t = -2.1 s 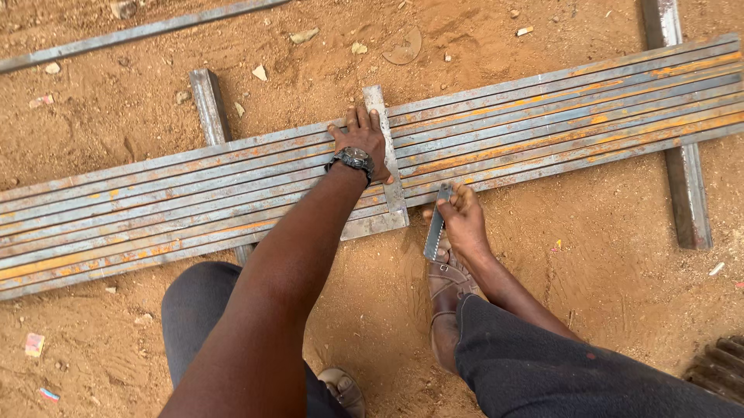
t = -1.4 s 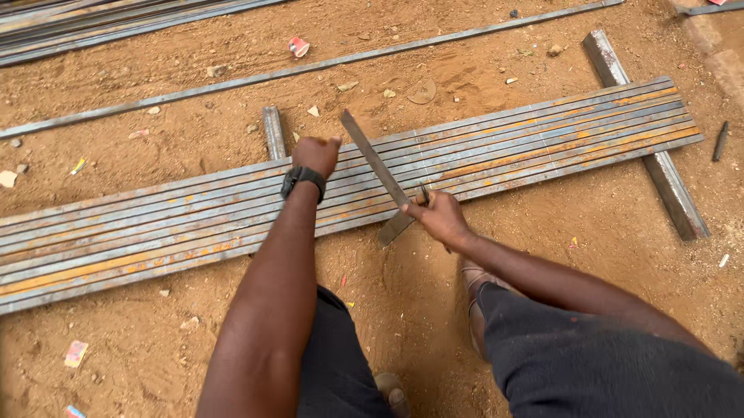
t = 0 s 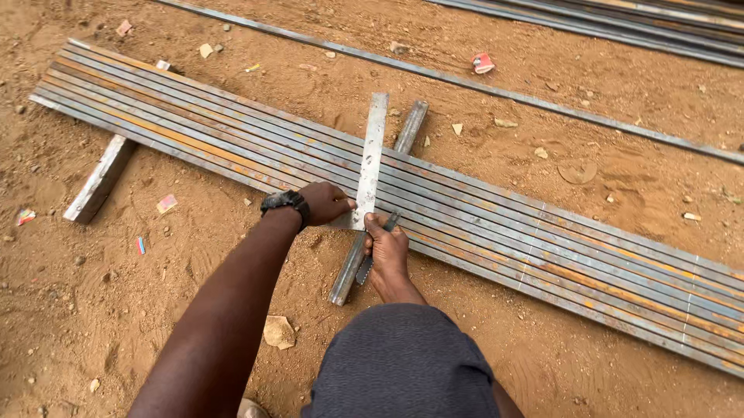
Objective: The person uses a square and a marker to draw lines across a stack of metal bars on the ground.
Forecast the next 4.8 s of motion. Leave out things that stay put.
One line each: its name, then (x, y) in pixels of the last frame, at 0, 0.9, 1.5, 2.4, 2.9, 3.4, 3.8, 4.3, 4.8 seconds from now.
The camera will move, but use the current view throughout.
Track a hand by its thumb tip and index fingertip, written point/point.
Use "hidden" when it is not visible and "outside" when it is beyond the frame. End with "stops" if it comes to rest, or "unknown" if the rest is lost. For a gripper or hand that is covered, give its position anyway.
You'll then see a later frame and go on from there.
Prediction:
L-shaped metal try square: (371, 166) (382, 166) (386, 167) (391, 163) stops
dark saw-blade marking tool: (375, 248) (387, 249) (322, 243) (371, 237) (373, 232) (372, 234) (373, 231) stops
left hand: (356, 199)/(343, 202) (343, 212)/(357, 197) (342, 218)/(358, 199) (343, 201)/(362, 191) (344, 203)/(363, 190) (390, 160)/(402, 124) (391, 155)/(406, 128) (388, 154)/(404, 129) (378, 173)/(403, 129)
right hand: (368, 218)/(368, 219) (378, 218)/(378, 223) (304, 226)/(309, 232) (367, 212)/(380, 209) (369, 208)/(378, 208) stops

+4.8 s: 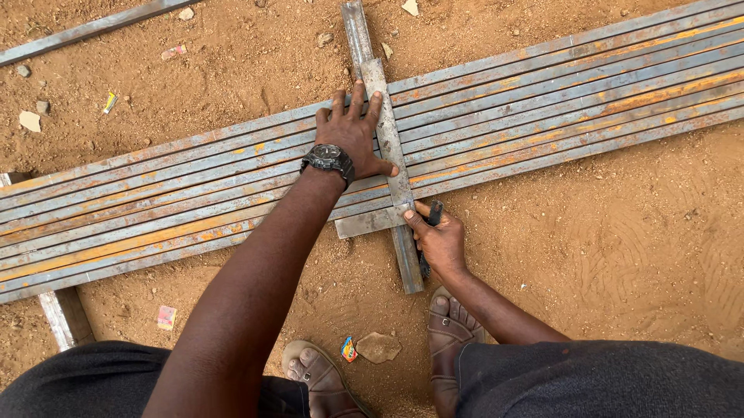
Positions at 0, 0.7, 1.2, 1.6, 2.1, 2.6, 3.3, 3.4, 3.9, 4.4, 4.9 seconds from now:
dark saw-blade marking tool: (428, 237) (419, 150) (399, 140) (397, 139) (424, 229) (397, 136) (425, 222) (429, 181) (399, 127) (417, 212) (416, 129)
left hand: (394, 177)/(378, 95) (381, 181)/(367, 101) (380, 168)/(367, 96) (380, 158)/(368, 94) (376, 158)/(368, 94) (375, 157)/(367, 94) (374, 146)/(367, 82) (382, 154)/(366, 85) (379, 138)/(369, 79) (377, 146)/(367, 80) (383, 160)/(364, 75)
right hand: (408, 219)/(413, 206) (405, 131)/(410, 112) (389, 114)/(392, 87) (388, 112)/(388, 98) (415, 202)/(411, 192) (385, 107)/(385, 91) (414, 190)/(412, 179) (422, 157)/(425, 140) (388, 96)/(387, 77) (410, 186)/(408, 175) (404, 102)/(411, 77)

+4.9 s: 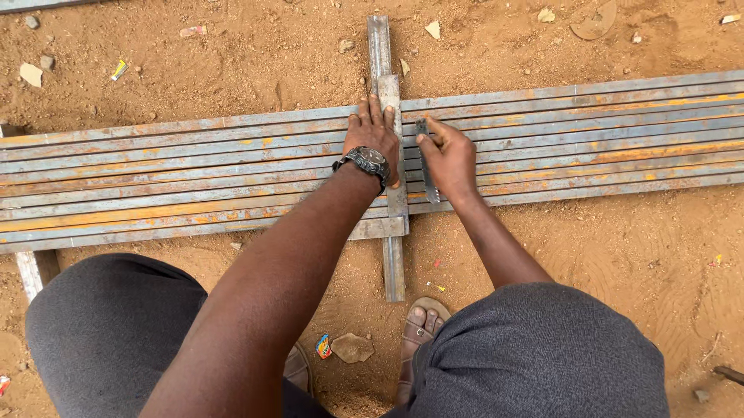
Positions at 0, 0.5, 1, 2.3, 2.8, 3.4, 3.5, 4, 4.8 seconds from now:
L-shaped metal try square: (400, 160) (396, 161) (402, 155) (352, 223) (290, 201) (272, 166) (297, 182) (299, 217) (307, 204)
dark saw-blade marking tool: (427, 163) (404, 175) (419, 245) (413, 268) (430, 312) (415, 404) outside (333, 313) (329, 294)
left hand: (391, 187)/(387, 104) (390, 182)/(386, 111) (395, 182)/(390, 100) (385, 260)/(382, 259) (327, 226)/(319, 218) (303, 223)/(304, 210) (308, 233)/(310, 224) (286, 271)/(292, 255) (285, 274)/(296, 254)
right hand: (420, 136)/(430, 114) (405, 144)/(402, 134) (412, 216)/(412, 197) (406, 269)/(408, 261) (402, 305)/(404, 295) (385, 397)/(396, 382) outside/(351, 401) (312, 293)/(317, 281) (315, 270)/(317, 263)

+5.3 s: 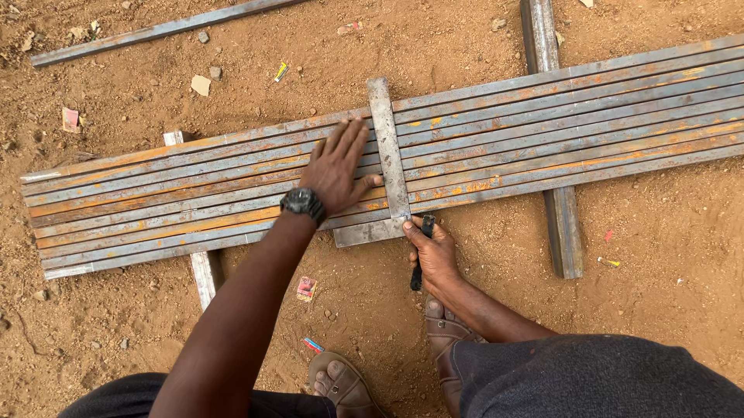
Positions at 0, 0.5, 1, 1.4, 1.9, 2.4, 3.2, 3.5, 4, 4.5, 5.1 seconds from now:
dark saw-blade marking tool: (421, 252) (423, 245) (422, 247) (423, 248) (421, 245) (419, 248) (438, 210) (411, 145) (404, 151) (424, 228) (413, 140)
left hand: (384, 177)/(367, 126) (392, 160)/(377, 101) (394, 161)/(378, 104) (392, 162)/(378, 104) (393, 175)/(378, 104) (392, 183)/(373, 102) (393, 182)/(372, 101) (391, 182)/(369, 100) (390, 179)/(368, 102) (393, 181)/(370, 102) (391, 173)/(366, 89)
right hand: (407, 227)/(408, 222) (407, 222)/(408, 217) (409, 223)/(409, 218) (409, 224)/(409, 219) (407, 223)/(405, 219) (405, 225)/(405, 220) (432, 192)/(431, 186) (401, 125)/(410, 100) (393, 126)/(388, 112) (417, 210)/(411, 190) (400, 118)/(402, 94)

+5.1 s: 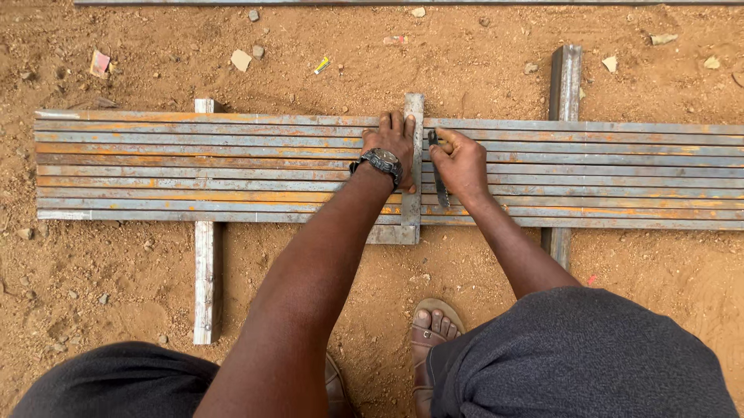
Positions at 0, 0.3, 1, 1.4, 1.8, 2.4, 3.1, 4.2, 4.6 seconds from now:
L-shaped metal try square: (416, 171) (413, 173) (417, 175) (419, 172) (417, 180) (415, 188) (413, 182) (420, 188) (428, 206)
dark saw-blade marking tool: (438, 171) (428, 172) (438, 258) (435, 168) (430, 226) (439, 249) (424, 199) (433, 293) (431, 288)
left hand: (411, 196)/(408, 113) (410, 200)/(405, 122) (414, 197)/(410, 118) (416, 199)/(412, 118) (413, 207)/(407, 131) (413, 209)/(408, 130) (409, 206)/(404, 133) (418, 210)/(412, 133) (426, 229)/(406, 190)
right hand: (432, 147)/(438, 127) (422, 149)/(426, 133) (434, 232)/(429, 218) (430, 147)/(434, 128) (427, 204)/(425, 186) (435, 227)/(434, 209) (423, 174)/(424, 157) (421, 271)/(425, 264) (418, 267)/(423, 265)

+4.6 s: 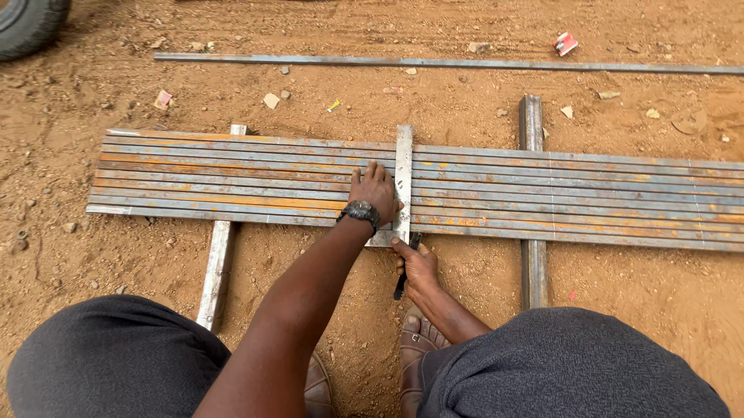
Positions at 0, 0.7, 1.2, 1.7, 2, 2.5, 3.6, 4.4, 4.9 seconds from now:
L-shaped metal try square: (403, 186) (292, 136) (293, 178) (298, 168) stops
dark saw-blade marking tool: (406, 266) (384, 254) (280, 261) (355, 150) (338, 138) stops
left hand: (401, 206)/(386, 173) (287, 203)/(284, 173) (273, 246)/(276, 223) (273, 225)/(282, 210) (270, 230)/(280, 214) (265, 237)/(280, 217) (265, 232)/(278, 212) stops
right hand: (393, 243)/(399, 245) (352, 244)/(354, 236) (253, 286)/(274, 279) (336, 148)/(341, 147) (318, 137)/(324, 132) (316, 133)/(319, 123) stops

